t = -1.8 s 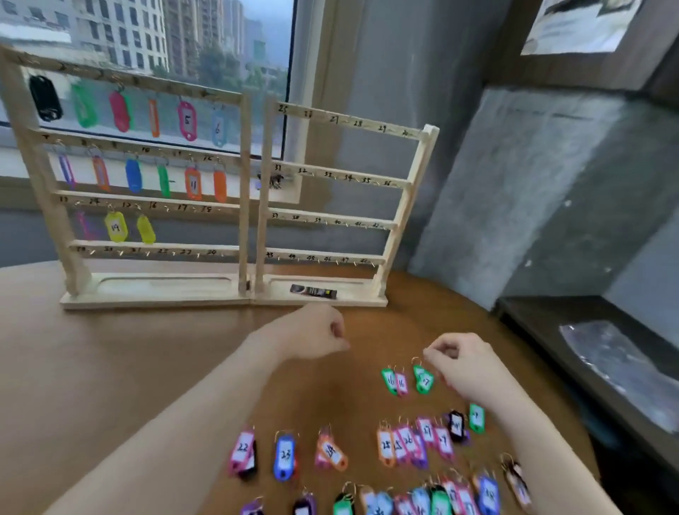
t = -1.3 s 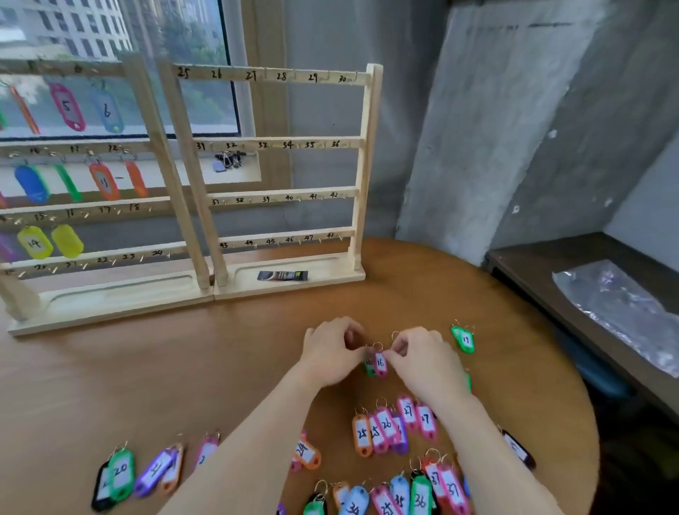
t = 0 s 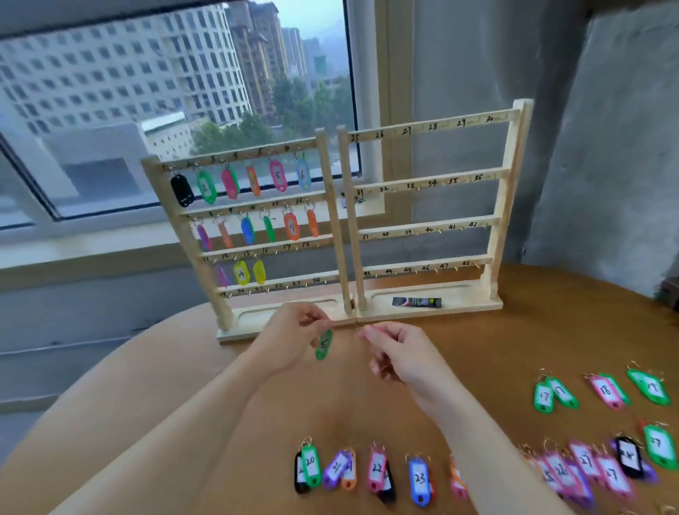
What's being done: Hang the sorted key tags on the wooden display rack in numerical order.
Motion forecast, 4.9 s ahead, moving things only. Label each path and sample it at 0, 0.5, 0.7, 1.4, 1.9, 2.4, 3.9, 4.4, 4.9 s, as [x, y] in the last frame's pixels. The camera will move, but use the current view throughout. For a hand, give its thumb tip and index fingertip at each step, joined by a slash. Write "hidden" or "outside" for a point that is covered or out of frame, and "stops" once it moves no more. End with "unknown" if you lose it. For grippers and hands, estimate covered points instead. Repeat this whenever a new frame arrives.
green key tag 16: [324, 344] [274, 272] [275, 261] [281, 266] stops
pink key tag 16: [368, 332] [310, 274] [304, 261] [291, 249] [285, 265] [278, 268] stops
green key tag 17: [543, 397] [543, 397] [543, 397] hidden hidden hidden [363, 319] [288, 264] [300, 268]
green key tag 17: [562, 393] [562, 393] hidden hidden hidden hidden [444, 353] [340, 295] [315, 266]
left hand: [326, 324]/[327, 330] [269, 254]/[272, 257] [265, 245]/[270, 248] [264, 254]/[270, 259] [261, 273]/[265, 276] [406, 337]/[407, 346] [360, 313]/[365, 317] [277, 247]/[283, 254] [287, 247]/[291, 255]
right hand: [367, 329]/[358, 339] [298, 270]/[292, 276] [293, 257]/[287, 261] [282, 247]/[275, 251] [278, 258]/[271, 270] [465, 341]/[470, 367] [432, 334]/[432, 352] [338, 274]/[334, 298] [315, 248]/[310, 267]

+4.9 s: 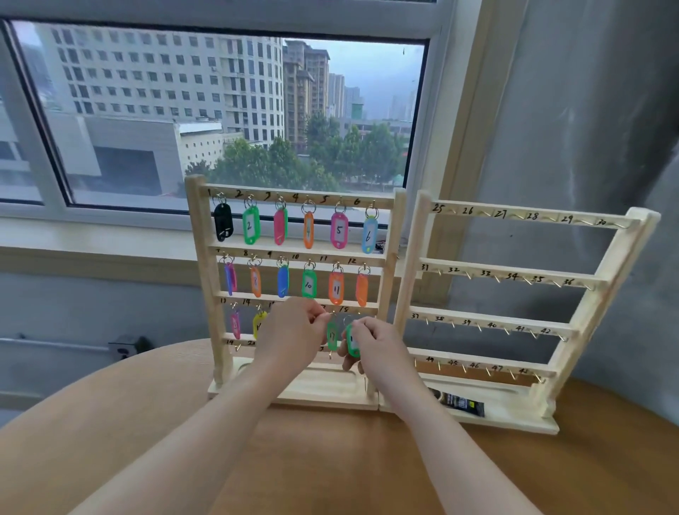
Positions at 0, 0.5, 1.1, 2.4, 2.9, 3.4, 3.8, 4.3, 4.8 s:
green key tag 17: [352, 340] [334, 331] stops
pink key tag 18: hidden hidden hidden outside outside outside [335, 485] [262, 388] [322, 344]
green key tag 18: hidden hidden hidden outside outside outside [459, 469] [369, 334] [367, 327]
left hand: [326, 311]/[328, 321] [310, 330]/[317, 340] [461, 433]/[459, 455] outside outside [576, 509]/outside [337, 444]/[333, 457] [266, 351]/[267, 359] [320, 325]/[323, 333]
right hand: [360, 321]/[348, 342] [345, 315]/[337, 343] [529, 426]/[545, 462] outside outside outside [457, 462]/[444, 472] [362, 332]/[355, 341] [363, 326]/[354, 332]

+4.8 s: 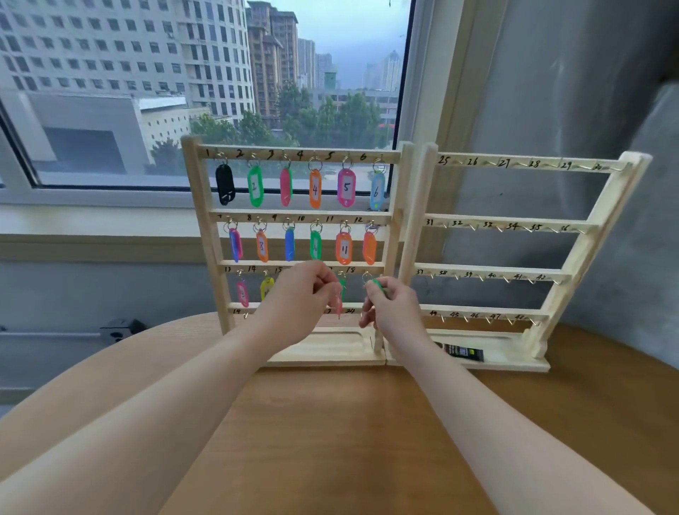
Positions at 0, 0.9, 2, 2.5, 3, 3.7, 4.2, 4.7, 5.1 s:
pink key tag 18: [337, 301] [366, 290] stops
green key tag 18: [377, 284] hidden [362, 290] stops
green key tag 19: outside outside outside outside outside outside outside [577, 395] [383, 378]
green key tag 19: outside outside outside outside outside outside outside outside [529, 422]
left hand: [333, 283]/[337, 290] [359, 264]/[363, 274] [525, 394]/[532, 400] [605, 470]/[607, 478] outside outside outside [594, 386]/[592, 396] [383, 361]/[386, 370]
right hand: [372, 283]/[364, 290] [381, 310]/[376, 332] [670, 431]/[678, 446] outside outside outside outside outside [503, 402]/[491, 417]

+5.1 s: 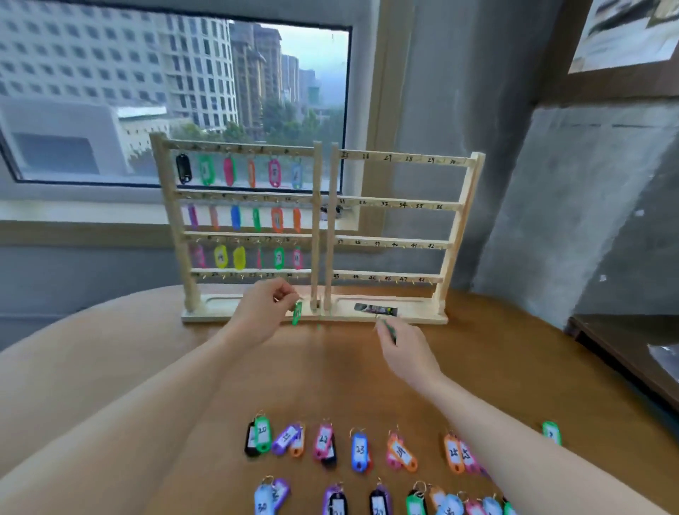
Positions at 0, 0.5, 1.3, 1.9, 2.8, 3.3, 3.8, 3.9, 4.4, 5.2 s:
green key tag 19: [297, 312] [207, 311] [203, 289] stops
green key tag 19: [390, 331] [252, 333] [213, 287] [204, 295] stops
black key tag 20: [251, 439] [251, 439] [251, 439] [251, 439] [251, 439] [251, 439] [251, 439] [256, 434] [255, 439] [213, 327]
green key tag 20: [262, 433] [262, 433] [262, 433] [262, 433] [262, 433] [259, 426] [282, 397] [287, 395] [292, 384] [248, 322]
left hand: [294, 297]/[296, 303] [196, 295]/[202, 300] [190, 277]/[196, 281] [173, 284]/[182, 287] [223, 379]/[223, 386] [238, 408]/[247, 402] [245, 413]/[259, 402] [250, 414]/[265, 403] [258, 418]/[270, 416] [211, 314]/[214, 312]
right hand: [379, 323]/[372, 336] [250, 328]/[245, 340] [214, 281]/[213, 295] [204, 283]/[194, 295] [255, 381]/[260, 398] [240, 430]/[264, 427] [274, 392]/[279, 407] [282, 393]/[279, 399] [280, 375]/[279, 391] [249, 309]/[240, 321]

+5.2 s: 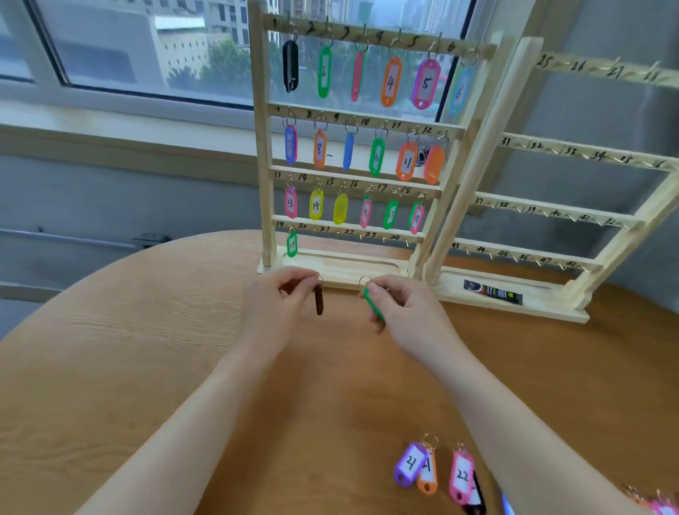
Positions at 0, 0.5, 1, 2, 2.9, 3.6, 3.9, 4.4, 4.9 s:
black key tag 20: [319, 299] [321, 247] [314, 253] [315, 245] stops
green key tag 20: [373, 304] [358, 271] [325, 253] [313, 246] stops
purple key tag 21: [411, 464] [411, 464] [411, 464] [411, 464] [420, 454] [398, 443] [379, 417] [350, 377] [335, 279]
orange key tag 21: [428, 470] [428, 470] [428, 470] [428, 470] hidden [436, 460] [435, 473] [413, 410] [394, 366]
left hand: [315, 280]/[320, 279] [307, 229]/[313, 233] [305, 236]/[310, 243] [355, 275]/[353, 283] [425, 464]/[418, 451] [415, 451]/[415, 439] [400, 434]/[403, 440] [354, 363]/[360, 367] [337, 265]/[343, 263]
right hand: [370, 284]/[361, 300] [357, 256]/[347, 269] [328, 236]/[318, 252] [413, 310]/[413, 339] [421, 465]/[436, 448] [416, 447]/[445, 434] [418, 429]/[426, 433] [424, 381]/[425, 397] [411, 339]/[408, 352]

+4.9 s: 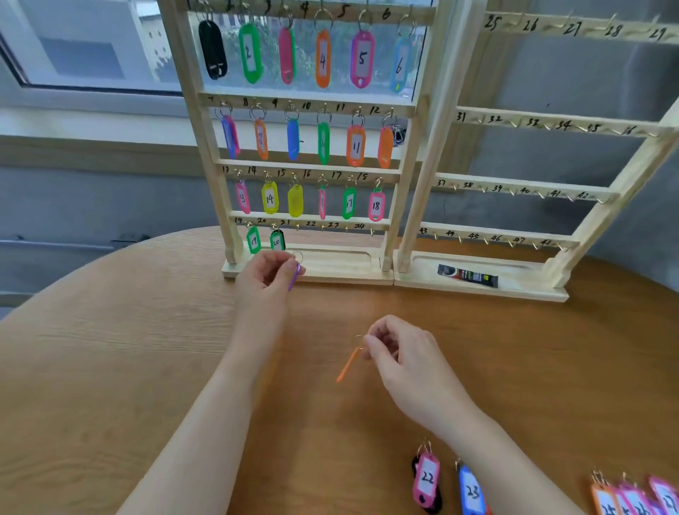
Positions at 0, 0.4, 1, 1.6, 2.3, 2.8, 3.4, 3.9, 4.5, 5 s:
purple key tag 21: [295, 275] [295, 245] [290, 246] [298, 239] [298, 239] [298, 239] [298, 239] [298, 239] [298, 239] hidden
orange key tag 21: [348, 364] [331, 301] [303, 246] [301, 246] [299, 247] [299, 247] [299, 247] [299, 247] [299, 247] hidden
pink key tag 22: [426, 479] [426, 479] [426, 479] [426, 479] [426, 479] [425, 461] [346, 382] [343, 362] [313, 283] [311, 236]
black key tag 22: [433, 497] [433, 497] [433, 497] [433, 497] [433, 497] [433, 497] [423, 479] [400, 437] [368, 334] [347, 286]
left hand: [292, 262]/[297, 259] [290, 233]/[295, 232] [288, 242]/[288, 240] [281, 281]/[282, 270] [371, 418]/[369, 423] [436, 494]/[403, 476] [338, 402]/[353, 393] [351, 365]/[355, 381] [317, 285]/[323, 290] [312, 235]/[320, 239]
right hand: [366, 335]/[363, 349] [340, 273]/[337, 285] [311, 226]/[308, 236] [306, 226]/[306, 237] [428, 339]/[429, 355] [462, 443]/[467, 461] [397, 472]/[430, 455] [384, 415]/[418, 454] [363, 313]/[368, 342] [345, 263]/[345, 284]

